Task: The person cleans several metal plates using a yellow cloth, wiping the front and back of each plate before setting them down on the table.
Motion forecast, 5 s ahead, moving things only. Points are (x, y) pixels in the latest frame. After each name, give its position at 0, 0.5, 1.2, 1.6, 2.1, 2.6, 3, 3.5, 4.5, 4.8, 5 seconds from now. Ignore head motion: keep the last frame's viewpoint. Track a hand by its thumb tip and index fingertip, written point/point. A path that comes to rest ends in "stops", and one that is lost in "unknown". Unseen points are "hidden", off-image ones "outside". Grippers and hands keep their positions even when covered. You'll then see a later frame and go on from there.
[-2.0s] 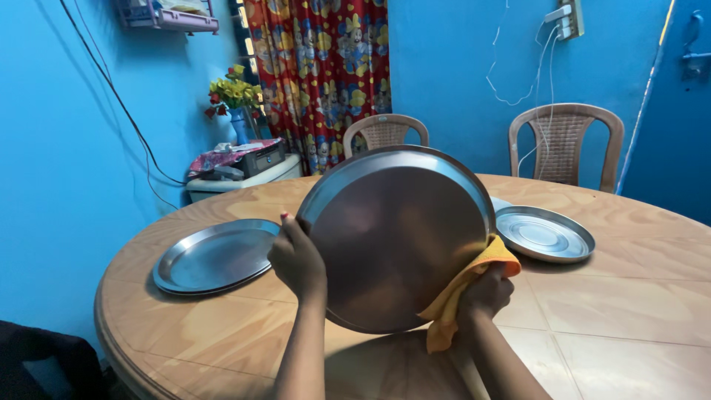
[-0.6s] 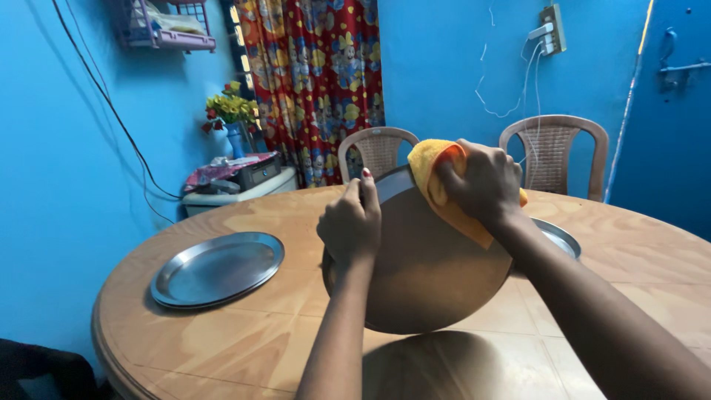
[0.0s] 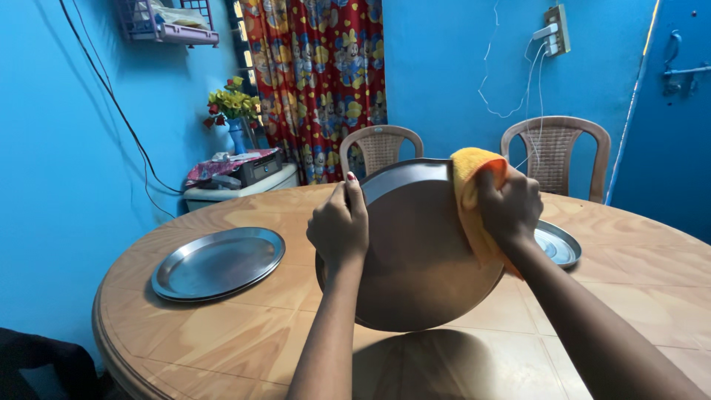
large round steel plate: (411, 246) (402, 245) (398, 246) (432, 246) (432, 251) (412, 240) (394, 242) (368, 252) (393, 243) (405, 231) (404, 268)
yellow cloth: (473, 200) (490, 232) (484, 249) (449, 184) (429, 180) (455, 183) (474, 236) (389, 266) (418, 259) (388, 236) (402, 187)
left hand: (350, 178)/(357, 194) (327, 183)/(337, 195) (305, 203)/(313, 213) (388, 174)/(387, 182) (385, 177)/(381, 190) (332, 193)/(335, 203) (324, 198)/(327, 207) (321, 210)/(334, 204) (356, 193)/(384, 203) (360, 199)/(391, 208) (373, 203)/(398, 219)
right hand: (480, 165)/(487, 169) (505, 199)/(501, 224) (508, 212)/(490, 238) (443, 171)/(457, 166) (428, 165)/(439, 153) (461, 158)/(467, 168) (482, 205)/(479, 230) (381, 284)/(384, 258) (418, 260)/(426, 255) (386, 261)/(397, 225) (398, 197)/(411, 171)

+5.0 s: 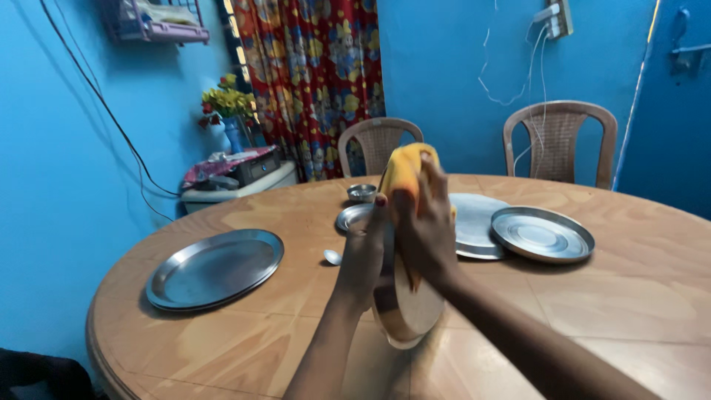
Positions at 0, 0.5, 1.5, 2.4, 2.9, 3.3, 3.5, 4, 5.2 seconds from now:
large round steel plate: (411, 267) (397, 240) (452, 287) (442, 337) (445, 337) (453, 323) (447, 323) (439, 324) (447, 327)
yellow cloth: (407, 180) (443, 242) (544, 224) (439, 280) (432, 260) (382, 289) (391, 318) (475, 303) (470, 272)
left hand: (375, 199)/(403, 215) (363, 214)/(386, 223) (466, 344)/(486, 322) (431, 347)/(443, 331) (351, 282)/(355, 269) (313, 265)/(331, 258) (316, 268)/(332, 263) (351, 278)/(348, 274) (331, 266)/(348, 270)
right hand: (403, 191)/(415, 162) (443, 197)/(435, 205) (534, 212)/(508, 221) (417, 316)/(416, 296) (403, 281)/(398, 262) (357, 326)/(346, 302) (369, 360)/(357, 331) (491, 338)/(462, 331) (478, 315)/(462, 307)

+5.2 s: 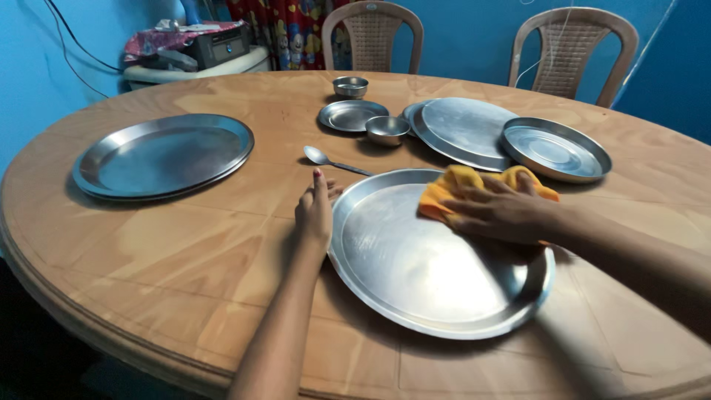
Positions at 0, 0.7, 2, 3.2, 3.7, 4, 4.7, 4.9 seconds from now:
yellow cloth: (475, 191) (455, 182) (472, 208) (395, 244) (419, 250) (457, 255) (420, 296) (412, 297)
left hand: (315, 173)/(333, 182) (319, 176)/(323, 181) (334, 204)/(337, 188) (309, 174)/(337, 187) stops
right hand: (478, 238)/(459, 229) (430, 200)/(432, 177) (459, 237)/(453, 215) (428, 250)/(461, 223) (452, 252)/(444, 232) (475, 227)/(464, 191) (458, 263)/(439, 237) (440, 292)/(425, 252)

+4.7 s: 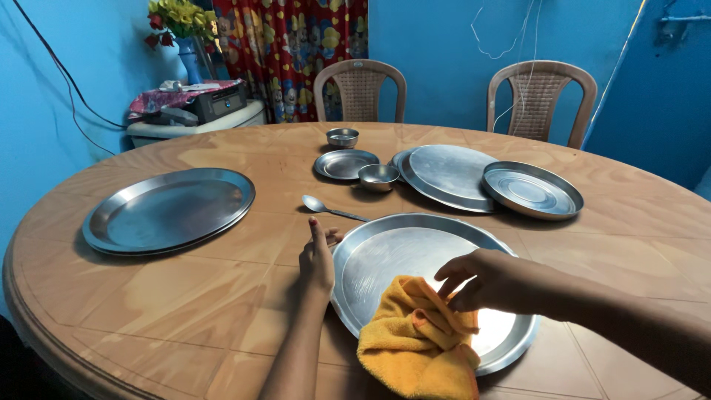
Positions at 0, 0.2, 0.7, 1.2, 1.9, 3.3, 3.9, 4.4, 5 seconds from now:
yellow cloth: (420, 338) (412, 339) (425, 286) (420, 282) (433, 274) (416, 273) (402, 327) (404, 216) (422, 346)
left hand: (311, 222)/(337, 232) (310, 222)/(337, 231) (308, 222)/(336, 232) (313, 222)/(338, 233) (310, 223)/(337, 232) (308, 223)/(334, 232) (305, 220)/(333, 228) (335, 236)/(331, 228) (316, 226)/(329, 232)
right hand: (453, 304)/(434, 279) (439, 333)/(422, 294) (441, 278)/(437, 254) (449, 318)/(415, 281) (435, 281)/(455, 247) (416, 278)/(392, 254) (421, 367)/(384, 347) (410, 240)/(388, 217) (452, 370)/(404, 335)

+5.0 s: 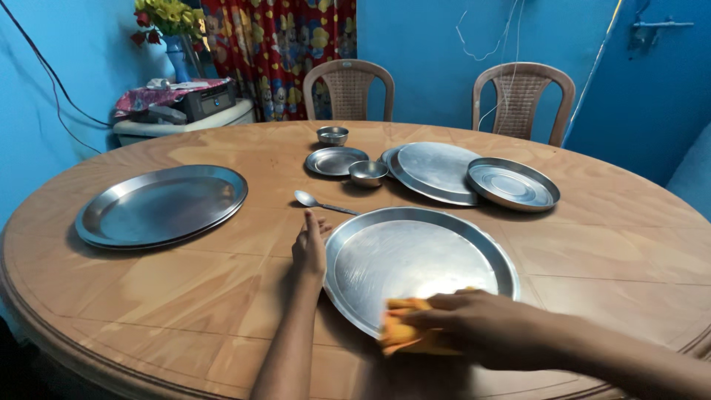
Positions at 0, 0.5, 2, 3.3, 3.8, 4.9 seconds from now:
large round steel plate: (420, 276) (430, 277) (426, 277) (421, 279) (440, 282) (457, 188)
yellow cloth: (416, 326) (372, 205) (449, 225) (425, 274) (441, 277) (453, 70)
left hand: (310, 215)/(324, 221) (279, 213)/(315, 205) (285, 212)/(319, 209) (308, 209)/(315, 212) (445, 349)/(420, 291) (448, 108)/(428, 123)
right hand: (444, 348)/(398, 316) (373, 236)/(360, 199) (450, 242)/(449, 209) (430, 297)/(423, 254) (442, 286)/(427, 261) (441, 91)/(465, 62)

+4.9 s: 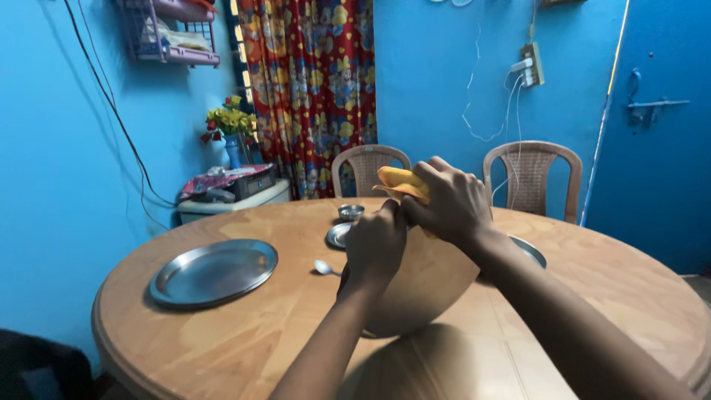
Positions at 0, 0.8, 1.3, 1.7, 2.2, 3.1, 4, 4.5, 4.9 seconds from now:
large round steel plate: (417, 264) (372, 253) (425, 258) (426, 257) (414, 249) (406, 257) (402, 257) (419, 258) (405, 260)
yellow cloth: (407, 184) (456, 251) (424, 179) (420, 178) (433, 177) (488, 222) (487, 243) (414, 184) (423, 184)
left hand: (408, 208)/(397, 216) (280, 215)/(286, 238) (405, 184)/(393, 199) (400, 185)/(387, 198) (362, 185)/(357, 205) (353, 197)/(353, 211) (308, 233)/(324, 250) (370, 168)/(376, 192) (338, 187)/(346, 209)
right hand: (399, 198)/(416, 179) (477, 229)/(459, 223) (413, 174)/(422, 147) (413, 166)/(427, 167) (426, 153)/(433, 159) (504, 191)/(482, 188) (499, 211)/(480, 223) (402, 173)/(420, 173) (420, 163)/(428, 164)

